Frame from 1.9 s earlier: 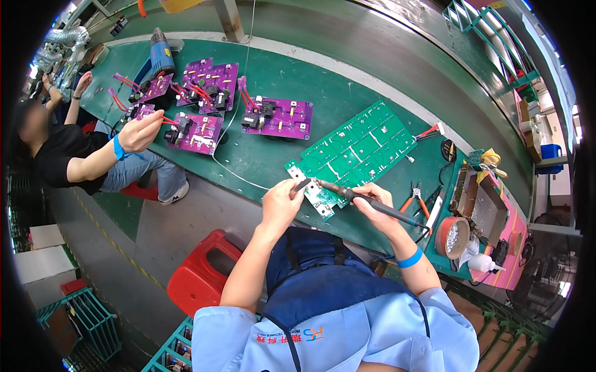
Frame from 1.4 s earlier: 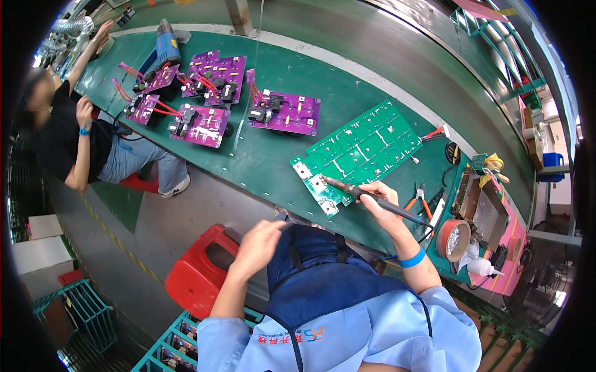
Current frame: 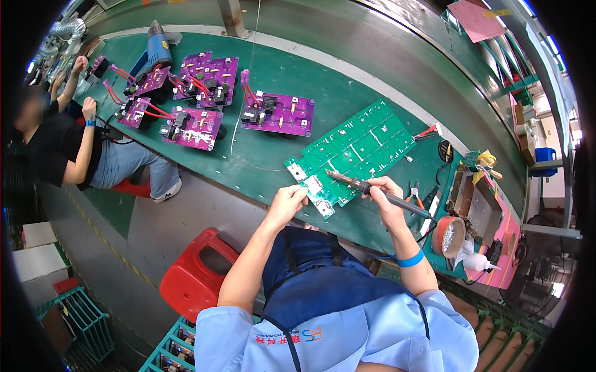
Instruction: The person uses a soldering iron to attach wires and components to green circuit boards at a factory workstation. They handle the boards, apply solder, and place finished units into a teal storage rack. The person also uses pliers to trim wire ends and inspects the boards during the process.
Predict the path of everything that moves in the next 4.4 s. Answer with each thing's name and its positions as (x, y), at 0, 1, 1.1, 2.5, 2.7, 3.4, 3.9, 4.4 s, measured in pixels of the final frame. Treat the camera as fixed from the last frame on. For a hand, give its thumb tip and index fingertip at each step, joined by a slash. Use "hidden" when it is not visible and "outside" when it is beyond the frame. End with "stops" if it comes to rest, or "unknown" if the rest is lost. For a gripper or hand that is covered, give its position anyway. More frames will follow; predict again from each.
soldering iron: (380, 193) (376, 186) (377, 185) (473, 227) stops
flat metal strip: hidden hidden hidden hidden hidden hidden (342, 251) (424, 178)
left hand: (307, 188)/(306, 202) (306, 190)/(305, 203) (306, 190)/(304, 204) (305, 187)/(303, 202) (305, 188)/(303, 201) (296, 188)/(295, 201) (340, 255)/(346, 251) (371, 229)/(374, 225)
right hand: (372, 188)/(368, 182) (366, 180)/(362, 175) (370, 179)/(365, 174) (478, 238)/(471, 232) (473, 245)/(467, 237) (367, 238)/(361, 232) (346, 259)/(344, 241) (420, 191)/(417, 187)

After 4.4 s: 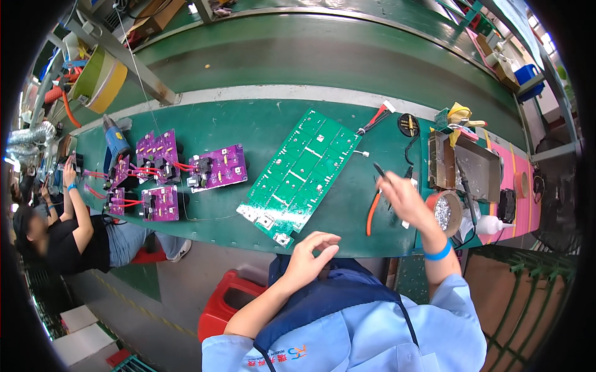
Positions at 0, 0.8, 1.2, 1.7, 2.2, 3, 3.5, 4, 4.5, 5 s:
green circuit board: (301, 174) (301, 174) (301, 174) (301, 174) (304, 183) (296, 172) (289, 179) (339, 156) (334, 134) (285, 206)
flat metal strip: (381, 172) (345, 143) (355, 160) (388, 200) stops
left hand: (335, 246)/(339, 240) (313, 214)/(328, 216) (332, 235)/(338, 239) (296, 116)/(295, 116) (345, 129)/(340, 127) (323, 125)/(315, 124) (303, 158)/(301, 145) (302, 174)/(317, 145) (308, 118)/(296, 99) (207, 266)/(218, 236)
right hand: (380, 187)/(376, 185) (363, 149)/(350, 140) (371, 170)/(364, 159) (367, 232)/(367, 223) (303, 276)/(301, 267) (311, 285)/(309, 279) (312, 280)/(312, 274) (332, 262)/(333, 253) (345, 265)/(341, 257) (336, 231)/(315, 211)

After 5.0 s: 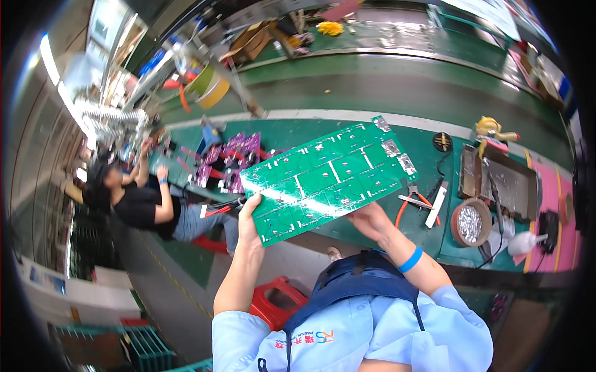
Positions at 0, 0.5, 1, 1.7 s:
green circuit board: (324, 180) (284, 224) (253, 301) (238, 338)
left hand: (259, 193)/(273, 183) (237, 253)/(249, 241) (219, 333)/(226, 319) outside/(235, 369)
right hand: (357, 202)/(346, 190) (322, 224)/(308, 214) (281, 294)/(270, 289) (242, 335)/(236, 334)

